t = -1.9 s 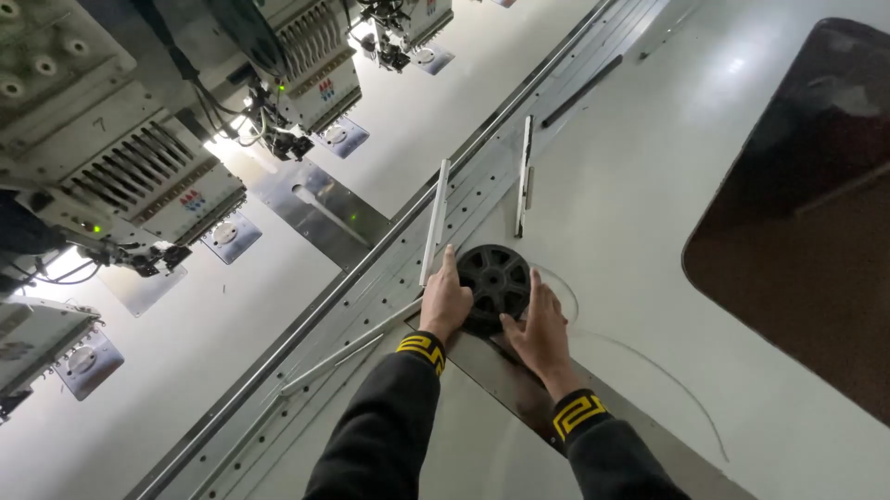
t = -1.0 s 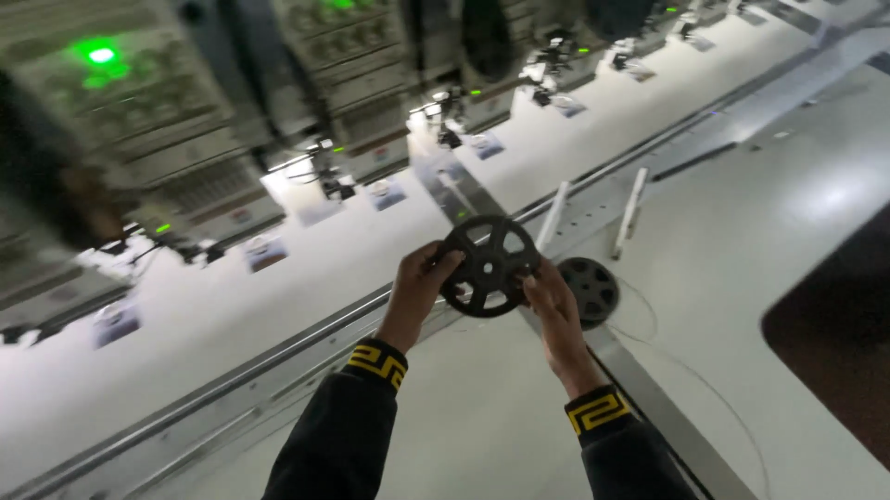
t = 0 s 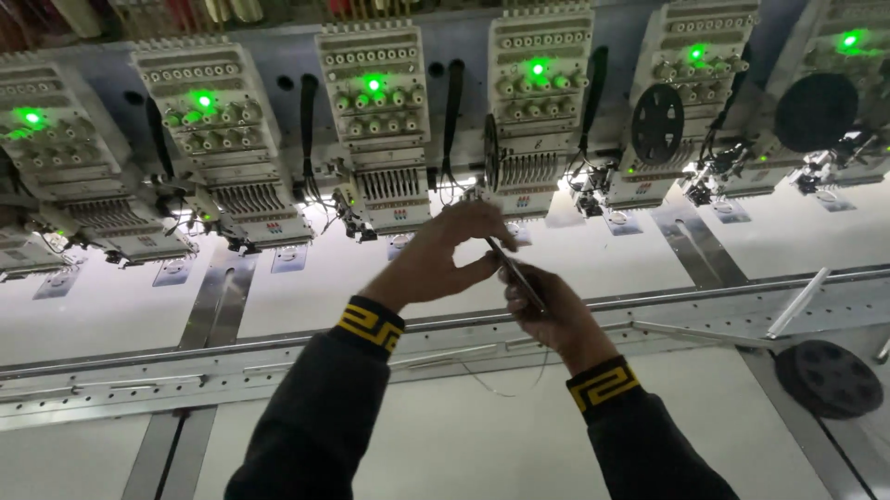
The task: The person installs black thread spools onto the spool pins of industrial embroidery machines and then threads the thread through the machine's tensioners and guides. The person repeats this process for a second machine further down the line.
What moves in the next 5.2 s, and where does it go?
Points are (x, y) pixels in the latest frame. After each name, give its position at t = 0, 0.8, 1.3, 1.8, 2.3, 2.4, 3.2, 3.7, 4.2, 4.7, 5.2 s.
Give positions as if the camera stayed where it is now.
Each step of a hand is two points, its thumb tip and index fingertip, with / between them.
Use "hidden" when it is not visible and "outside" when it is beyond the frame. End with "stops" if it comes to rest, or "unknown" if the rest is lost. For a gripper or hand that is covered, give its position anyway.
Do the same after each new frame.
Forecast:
black spoked thread spool: (516, 275) (403, 237) (356, 229) (276, 218) (261, 214) (261, 209) (303, 186) (320, 181) (332, 168) (340, 174) (307, 208)
left hand: (504, 259)/(512, 240) (382, 194)/(389, 206) (332, 179)/(344, 199) (243, 173)/(264, 187) (227, 172)/(246, 183) (227, 168)/(245, 177) (257, 193)/(272, 189) (286, 202)/(289, 196) (309, 201)/(310, 193) (321, 188)/(318, 184) (308, 174)/(317, 160)
right hand: (513, 266)/(499, 262) (486, 226)/(456, 226) (426, 224)/(404, 218) (380, 231)/(365, 239) (383, 221)/(367, 234) (390, 218)/(374, 230) (345, 238)/(328, 249) (361, 218)/(349, 228) (378, 225)/(369, 231) (386, 216)/(380, 226) (368, 220)/(369, 226)

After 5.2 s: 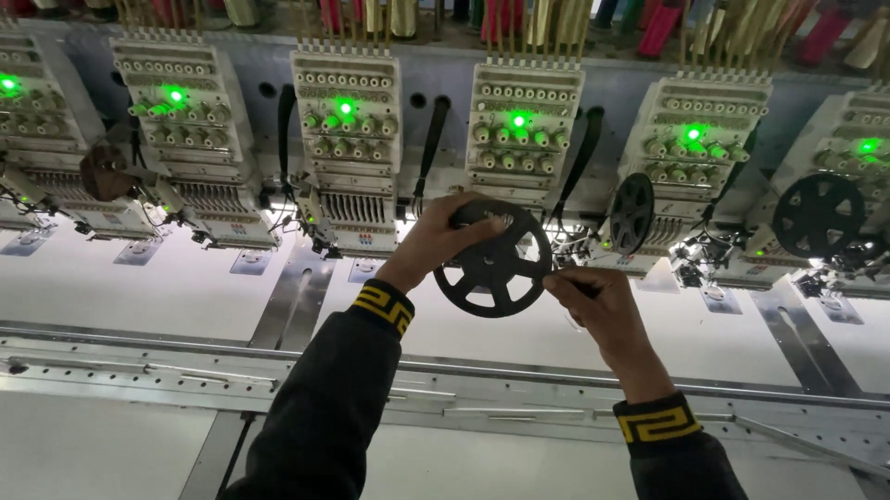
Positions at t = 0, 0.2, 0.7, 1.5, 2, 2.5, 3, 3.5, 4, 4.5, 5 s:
black spoked thread spool: (491, 258) (486, 253) (496, 230) (520, 220) (518, 242) (494, 257) (475, 240) (450, 230) (439, 234) (408, 216) (420, 211)
left hand: (509, 226)/(506, 208) (489, 210)/(483, 220) (460, 209)/(462, 202) (516, 243)/(497, 225) (491, 217)/(484, 193) (477, 208)/(479, 199) (437, 203)/(437, 196) (409, 196)/(417, 196) (418, 229)/(406, 217) (398, 205)/(407, 199) (403, 203)/(408, 190)
right hand: (546, 280)/(541, 285) (546, 282)/(533, 286) (516, 293)/(502, 292) (544, 276)/(531, 280) (579, 263)/(570, 265) (552, 283)/(544, 294) (496, 312)/(487, 313) (499, 280)/(494, 272) (446, 247)/(451, 259) (443, 203)/(440, 186) (443, 202)/(433, 187)

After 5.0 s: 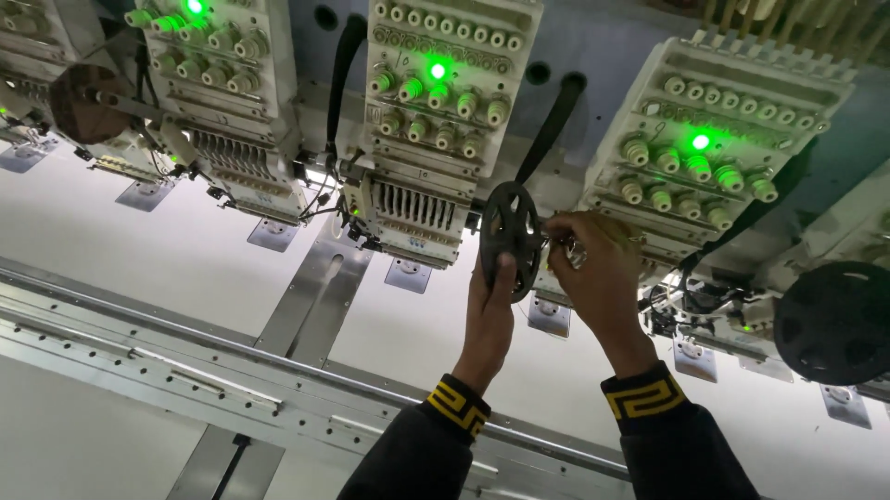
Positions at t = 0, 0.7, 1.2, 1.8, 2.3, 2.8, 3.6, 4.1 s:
black spoked thread spool: (510, 240) (540, 239) (563, 243) stops
left hand: (507, 251)/(514, 226) (551, 259)/(545, 207) (582, 275)/(565, 217) (608, 293)/(573, 221) (538, 292)/(536, 244) (542, 317)/(531, 306) (533, 299)/(532, 295) (521, 300)/(519, 296)
right hand: (557, 245)/(548, 223) (556, 245)/(561, 214) (599, 274)/(616, 226) (598, 288)/(618, 249) (589, 325)/(600, 290) (574, 324)/(582, 296) (543, 317)/(533, 310) (527, 311)/(518, 315)

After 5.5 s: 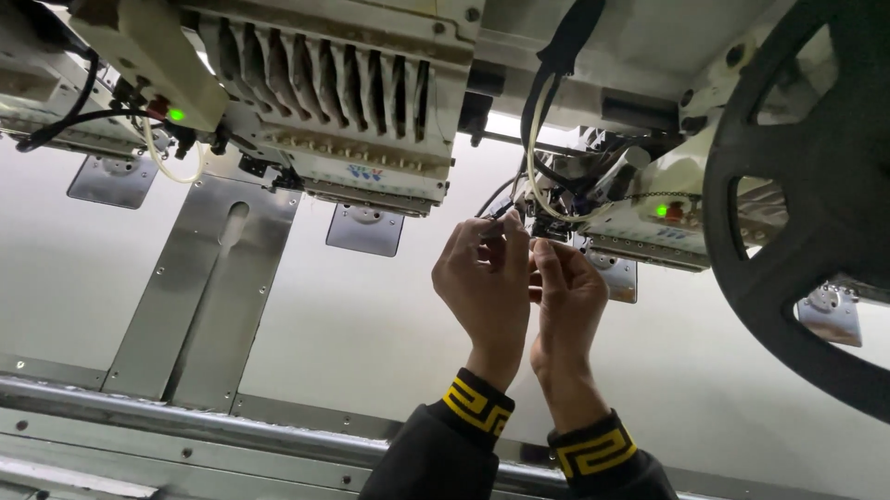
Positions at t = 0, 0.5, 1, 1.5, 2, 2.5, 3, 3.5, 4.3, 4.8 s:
left hand: (509, 216)/(510, 227) (527, 216)/(523, 221) (534, 217)/(531, 215) (542, 230)/(520, 221) (522, 235)/(519, 241) (498, 235)/(505, 241) (502, 243)/(505, 246) (487, 243)/(487, 242) (501, 248)/(500, 261) (499, 235)/(498, 245)
right hand: (536, 243)/(531, 245) (535, 233)/(538, 223) (532, 217)/(543, 207) (530, 233)/(532, 247) (530, 259)/(522, 257) (530, 253)/(523, 247) (514, 258)/(504, 272) (509, 261)/(504, 274) (521, 251)/(515, 262) (528, 270)/(526, 244)

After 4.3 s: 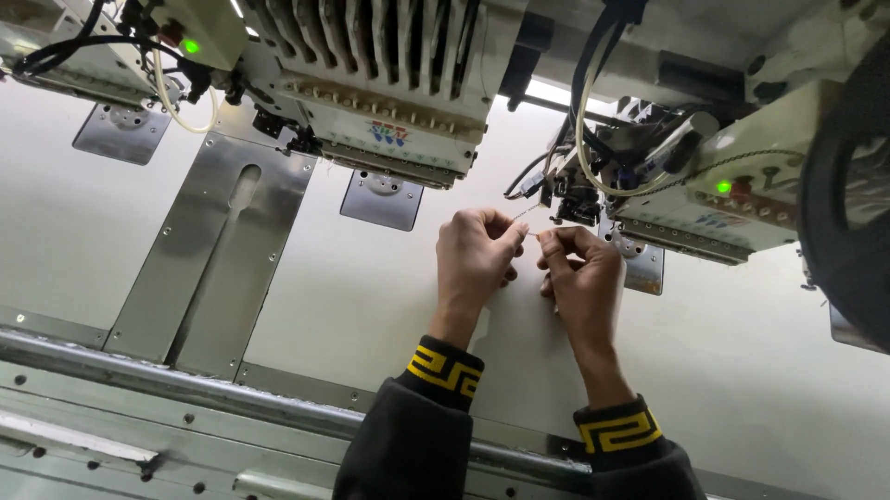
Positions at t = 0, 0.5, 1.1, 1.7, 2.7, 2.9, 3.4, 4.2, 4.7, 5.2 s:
left hand: (525, 224)/(522, 237) (523, 210)/(521, 222) (525, 204)/(527, 217) (531, 202)/(527, 217) (538, 200)/(532, 219) (537, 199)/(533, 216) (528, 200)/(525, 221) (537, 201)/(533, 220) (539, 202)/(533, 220) (529, 206)/(530, 216)
right hand: (546, 228)/(538, 240) (552, 249)/(552, 221) (551, 251)/(542, 219) stops

